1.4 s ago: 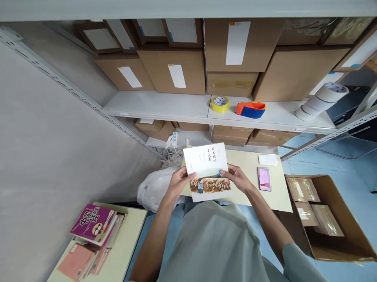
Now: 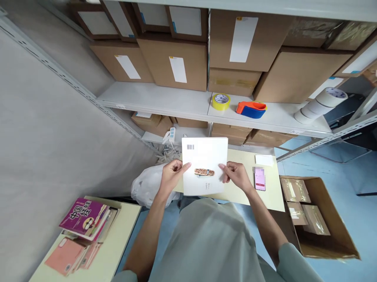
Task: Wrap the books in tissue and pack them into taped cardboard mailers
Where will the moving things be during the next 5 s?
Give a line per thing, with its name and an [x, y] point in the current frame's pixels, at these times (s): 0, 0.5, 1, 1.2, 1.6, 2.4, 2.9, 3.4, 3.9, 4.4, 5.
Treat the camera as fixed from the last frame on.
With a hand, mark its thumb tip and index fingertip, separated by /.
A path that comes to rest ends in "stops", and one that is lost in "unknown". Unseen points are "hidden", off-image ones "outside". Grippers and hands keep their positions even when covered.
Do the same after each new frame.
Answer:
white illustrated book: [204, 166] [201, 159] [219, 164] [224, 164] [204, 178] [194, 158] stops
white tissue sheet: hidden hidden hidden hidden hidden hidden hidden hidden [163, 175] [159, 176] [155, 174]
left hand: [190, 164]/[180, 172] [164, 154]/[183, 162] [212, 177]/[216, 168] [216, 179]/[224, 172] [195, 176]/[194, 176] [171, 174]/[173, 170] [167, 189]/[162, 182] [164, 181]/[166, 183] [159, 183]/[160, 185] [147, 182]/[146, 185] [146, 186]/[145, 182]
right hand: [220, 165]/[225, 175] [229, 156]/[218, 170] [213, 164]/[214, 164] [214, 167]/[213, 166] [212, 178]/[213, 178] [197, 166]/[200, 167] [173, 179]/[176, 181] [168, 178]/[171, 181] [160, 178]/[164, 183] [171, 173]/[174, 176] [185, 173]/[186, 172]

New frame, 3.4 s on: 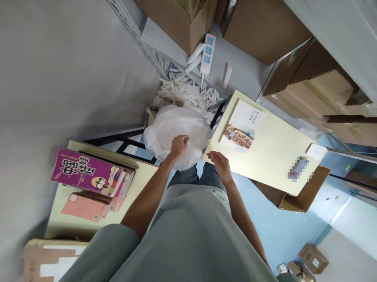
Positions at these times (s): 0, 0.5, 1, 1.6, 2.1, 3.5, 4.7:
white tissue sheet: hidden [201, 145] [194, 143] [194, 147] [246, 144] [256, 150] [260, 155]
left hand: [188, 139]/[190, 141] [199, 158]/[196, 158] [178, 151]/[175, 153] [187, 168]/[180, 156] [236, 161]/[229, 161] [259, 161]/[254, 145] [258, 156]/[254, 140]
right hand: [210, 155]/[209, 153] [199, 151]/[200, 154] [217, 148]/[214, 148] [242, 159]/[242, 156] [282, 176]/[276, 176] [297, 158]/[291, 156] [271, 160]/[278, 151]

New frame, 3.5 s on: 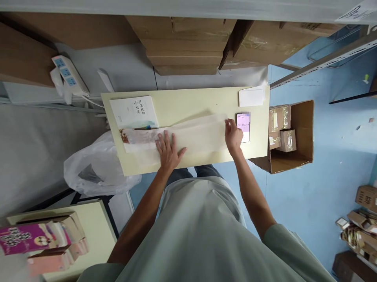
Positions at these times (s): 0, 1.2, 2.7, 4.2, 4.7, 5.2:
white illustrated book: [135, 119] [135, 119] [173, 136] [185, 139] [171, 141] [162, 139]
white tissue sheet: [183, 136] [194, 138] [213, 138] [209, 137] [199, 139] [187, 141]
left hand: [187, 148]/[174, 134] [187, 143]/[170, 129] [154, 148]/[150, 157] [177, 144]/[170, 143] [164, 147]/[154, 146] [163, 151]/[156, 153]
right hand: [227, 121]/[225, 122] [204, 139]/[209, 124] [201, 141]/[193, 137] [197, 141]/[200, 137] [181, 143]/[186, 141] [159, 142]/[160, 139]

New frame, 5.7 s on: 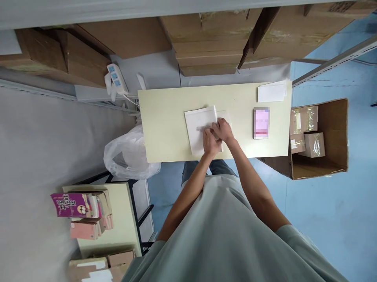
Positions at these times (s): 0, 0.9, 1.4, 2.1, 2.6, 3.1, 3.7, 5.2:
white illustrated book: [202, 130] [185, 131] [215, 127] [212, 131] [161, 118] [159, 118] stops
white tissue sheet: [205, 130] [186, 131] [212, 127] [212, 131] [161, 118] [159, 118] stops
cardboard mailer with white labels: [99, 268] [99, 268] [99, 268] [99, 268] [99, 268] [99, 268] [99, 268] outside
left hand: [221, 137]/[215, 131] [177, 134]/[173, 134] [221, 138]/[219, 132] [197, 136]/[197, 132] [151, 129]/[150, 124] [151, 142]/[151, 137] [151, 193]/[153, 189] outside
right hand: [213, 123]/[214, 126] [203, 139]/[198, 134] [226, 129]/[222, 129] [226, 141]/[226, 134] [182, 123]/[179, 115] [186, 133]/[182, 127] [199, 163]/[197, 159] [134, 270]/[144, 245]

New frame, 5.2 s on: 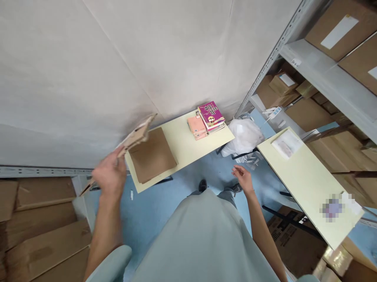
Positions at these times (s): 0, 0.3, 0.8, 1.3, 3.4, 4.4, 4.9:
cardboard mailer with white labels: [125, 147] [118, 112] [258, 154] [324, 171] [375, 169] outside [365, 170]
left hand: [124, 155]/[121, 147] [112, 128]/[109, 125] [237, 136]/[231, 133] [302, 146]/[288, 143] [347, 146]/[333, 149] [348, 174]/[340, 161] [343, 156]/[344, 147]
right hand: [233, 168]/[233, 167] [241, 166]/[240, 164] [306, 187]/[302, 180] [357, 215]/[344, 207] outside/[376, 188] outside outside/[375, 185]

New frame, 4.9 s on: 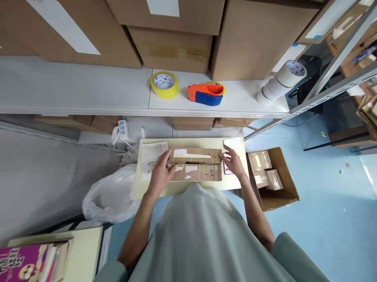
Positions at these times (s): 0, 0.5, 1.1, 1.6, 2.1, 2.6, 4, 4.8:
cardboard mailer with white labels: [196, 164] [198, 160] [196, 159] [193, 160] [190, 157] [190, 157] [190, 157] [184, 161]
orange and blue tape dispenser: [206, 94] [206, 94] [206, 94] [206, 94] [205, 95] [206, 98] [193, 171] [196, 157]
left hand: [176, 164]/[172, 150] [179, 162]/[176, 151] [177, 161]/[175, 153] [173, 159]/[170, 154] [158, 125]/[163, 122] [157, 133]/[162, 130] [156, 169]/[164, 169] [158, 158]/[166, 160]
right hand: [219, 154]/[221, 146] [220, 153]/[221, 147] [217, 155]/[220, 148] [215, 156]/[216, 148] [209, 105]/[214, 92] [202, 108]/[208, 97] [181, 181]/[191, 166] [175, 162]/[194, 163]

